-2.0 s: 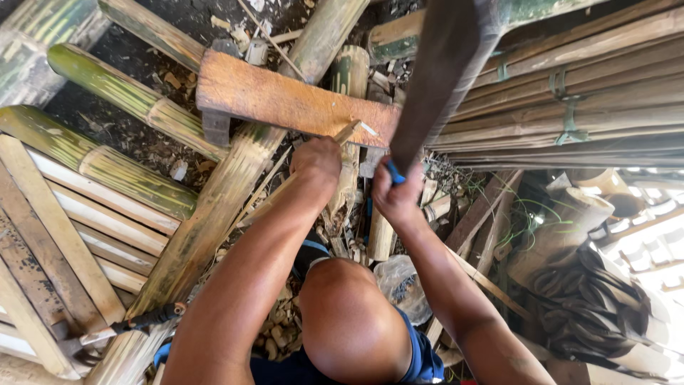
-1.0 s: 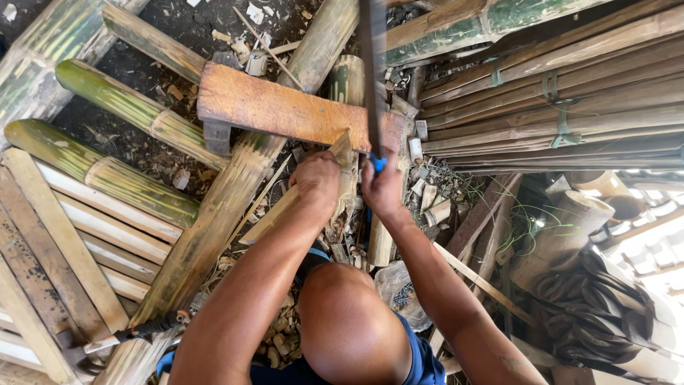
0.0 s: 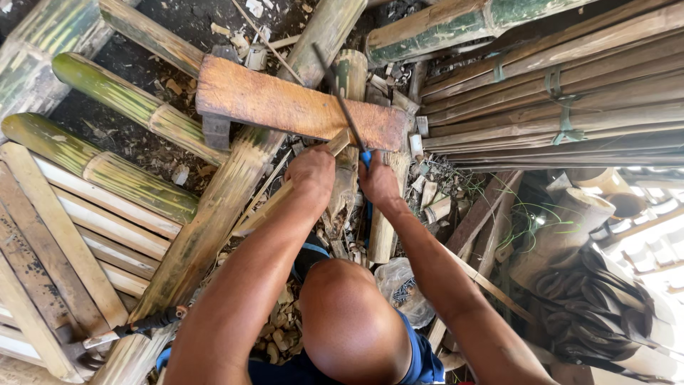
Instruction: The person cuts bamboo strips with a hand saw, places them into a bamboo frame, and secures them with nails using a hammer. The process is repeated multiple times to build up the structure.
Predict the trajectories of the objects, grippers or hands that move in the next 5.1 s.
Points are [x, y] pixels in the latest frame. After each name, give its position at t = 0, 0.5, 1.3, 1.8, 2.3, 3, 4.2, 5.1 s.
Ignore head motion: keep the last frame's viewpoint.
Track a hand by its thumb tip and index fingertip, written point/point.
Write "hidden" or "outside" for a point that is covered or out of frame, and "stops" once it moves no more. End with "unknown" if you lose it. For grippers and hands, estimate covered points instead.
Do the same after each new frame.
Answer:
long blade with blue handle: [348, 120] [339, 117] [331, 189] stops
tan bamboo strip: [285, 191] [262, 176] outside outside outside outside outside outside
claw hammer: [115, 334] [115, 334] [115, 334] [115, 334] [115, 334] [115, 334] [115, 334] outside
left hand: [315, 170]/[308, 154] [297, 160]/[287, 145] outside outside outside outside outside outside
right hand: [365, 166]/[373, 164] [350, 165]/[362, 160] [45, 272]/[69, 253] outside outside outside [54, 359]/[69, 333] outside

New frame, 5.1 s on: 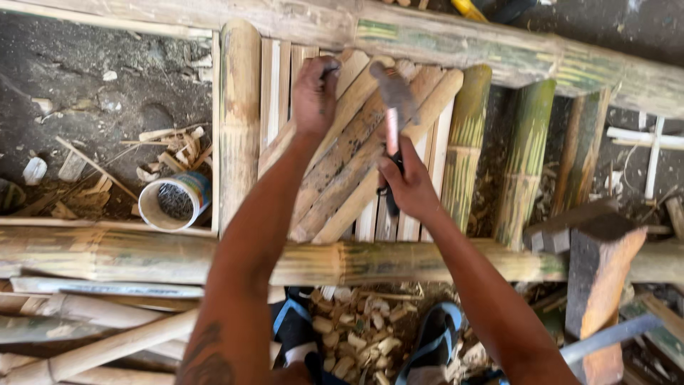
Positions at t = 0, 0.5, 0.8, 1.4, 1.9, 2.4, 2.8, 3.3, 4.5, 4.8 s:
claw hammer: [392, 134] [403, 104] [389, 101] [388, 106] [413, 101] [423, 119] [423, 113] [398, 95] [351, 182] [336, 205]
left hand: [333, 69]/[336, 60] [351, 68]/[346, 62] [345, 68]/[343, 59] [341, 73]/[344, 64] [338, 70]/[335, 62] [339, 107]/[322, 85] [340, 108]/[323, 88] [339, 108]/[322, 87] [232, 169]/[226, 159] [209, 198]/[209, 193]
right hand: [385, 160]/[383, 139] [407, 114]/[408, 102] [394, 110]/[397, 103] [389, 110]/[391, 100] [409, 112]/[416, 108] [419, 131]/[423, 132] [420, 124]/[424, 120] [405, 101]/[407, 91] [352, 196]/[351, 198] [334, 216]/[339, 216]

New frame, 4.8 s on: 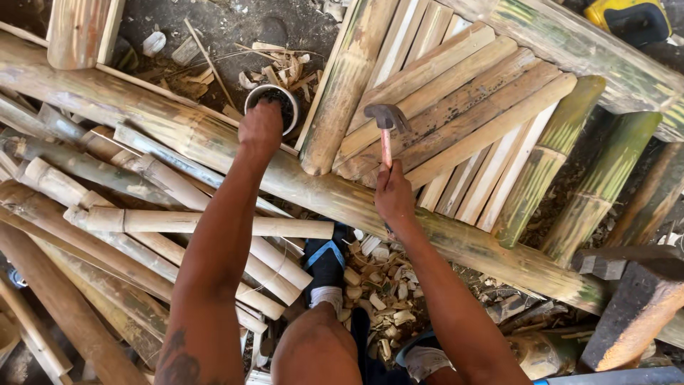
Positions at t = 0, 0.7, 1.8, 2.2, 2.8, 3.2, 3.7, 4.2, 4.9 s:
left hand: [271, 116]/[271, 112] [270, 120]/[266, 113] [347, 90]/[350, 95] [362, 110]/[359, 107] [360, 112]/[357, 108] [358, 123]/[353, 85] [358, 120]/[338, 72] [355, 123]/[333, 78] [345, 134]/[325, 92]
right hand: [382, 167]/[386, 170] [384, 164]/[389, 167] [389, 163]/[392, 164] [389, 164]/[389, 161] [382, 164]/[383, 161] [390, 165]/[387, 161] [391, 153]/[383, 157] [389, 157]/[385, 161] [386, 168]/[383, 170]

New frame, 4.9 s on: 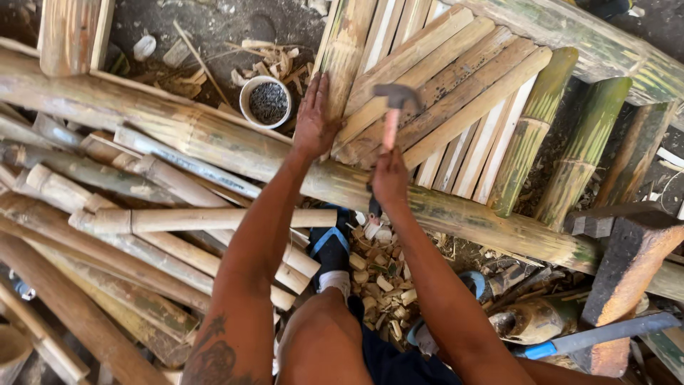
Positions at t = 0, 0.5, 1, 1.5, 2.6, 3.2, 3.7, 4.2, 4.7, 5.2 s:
claw hammer: [388, 148] [400, 176] [379, 193] stops
green-mottled bamboo strip: hidden hidden hidden hidden hidden hidden [56, 342] [101, 304] [146, 283] [186, 282]
left hand: [342, 121]/[322, 78] [283, 228]/[286, 213] [227, 267]/[232, 248] [233, 263]/[242, 239] [232, 265]/[236, 245] [88, 377]/[66, 382] [94, 357]/[94, 350] [144, 306]/[140, 300] [189, 286]/[186, 278] [194, 305]/[166, 290]
right hand: [383, 154]/[380, 156] [391, 188]/[395, 167] [333, 232]/[329, 221] [315, 252]/[309, 241] [317, 254]/[311, 243] [248, 291]/[238, 279] [250, 295]/[238, 283] [246, 288]/[241, 276] [260, 267]/[264, 268] [299, 237]/[298, 238]

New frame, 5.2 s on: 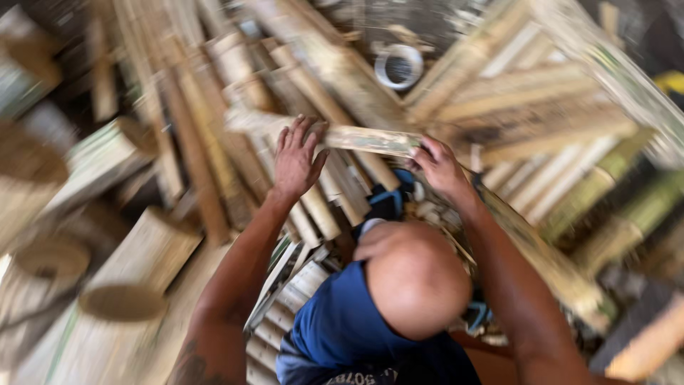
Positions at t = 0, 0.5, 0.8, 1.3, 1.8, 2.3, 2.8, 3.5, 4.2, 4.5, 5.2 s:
long blade with blue handle: hidden [620, 382] [620, 382] outside outside outside outside outside outside outside [602, 97]
green-mottled bamboo strip: [326, 135] [476, 58] [484, 51] [611, 167] [638, 294] [647, 289] [641, 294] [644, 299] [635, 242] [541, 94] [525, 55]
left hand: [326, 152]/[322, 125] [495, 70]/[507, 35] [506, 62]/[515, 32] [626, 195]/[636, 188] [658, 326]/[674, 341] [664, 327]/[680, 343] [662, 328]/[677, 341] [663, 330]/[681, 347] [636, 259]/outside [564, 119]/[606, 92] [538, 67]/[562, 37]
right hand: [414, 149]/[410, 151] [603, 138]/[599, 136] [618, 186]/[612, 183] [624, 383]/outside outside outside outside outside [621, 381]/outside [683, 262]/outside [540, 145]/[553, 138]

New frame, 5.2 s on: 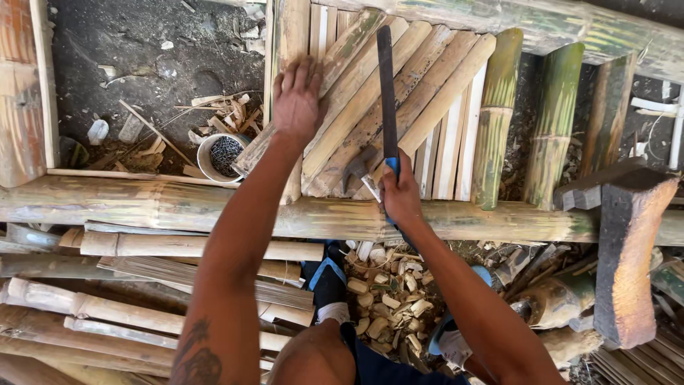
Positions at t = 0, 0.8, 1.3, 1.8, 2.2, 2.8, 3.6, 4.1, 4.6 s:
long blade with blue handle: [388, 123] [381, 124] [329, 159] [324, 146] [330, 190] [489, 174] outside [675, 243] [683, 241]
green-mottled bamboo strip: [308, 94] [308, 98] [307, 100] [306, 103] [309, 101] [307, 155] [620, 242] [627, 249] [632, 257]
left hand: [328, 96]/[322, 60] [304, 123]/[309, 88] [291, 119]/[311, 89] [289, 121]/[313, 88] [292, 117]/[318, 82] [319, 143]/[327, 142] [595, 258]/[618, 227] [566, 253]/[612, 229] [581, 279]/[582, 262]
right hand: [384, 167]/[392, 147] [374, 165]/[382, 152] [323, 202]/[331, 190] [320, 186]/[328, 178] [322, 236]/[334, 228] [496, 214]/[498, 194] [639, 299]/[655, 301] [632, 289]/[648, 295] [642, 287]/[655, 287]

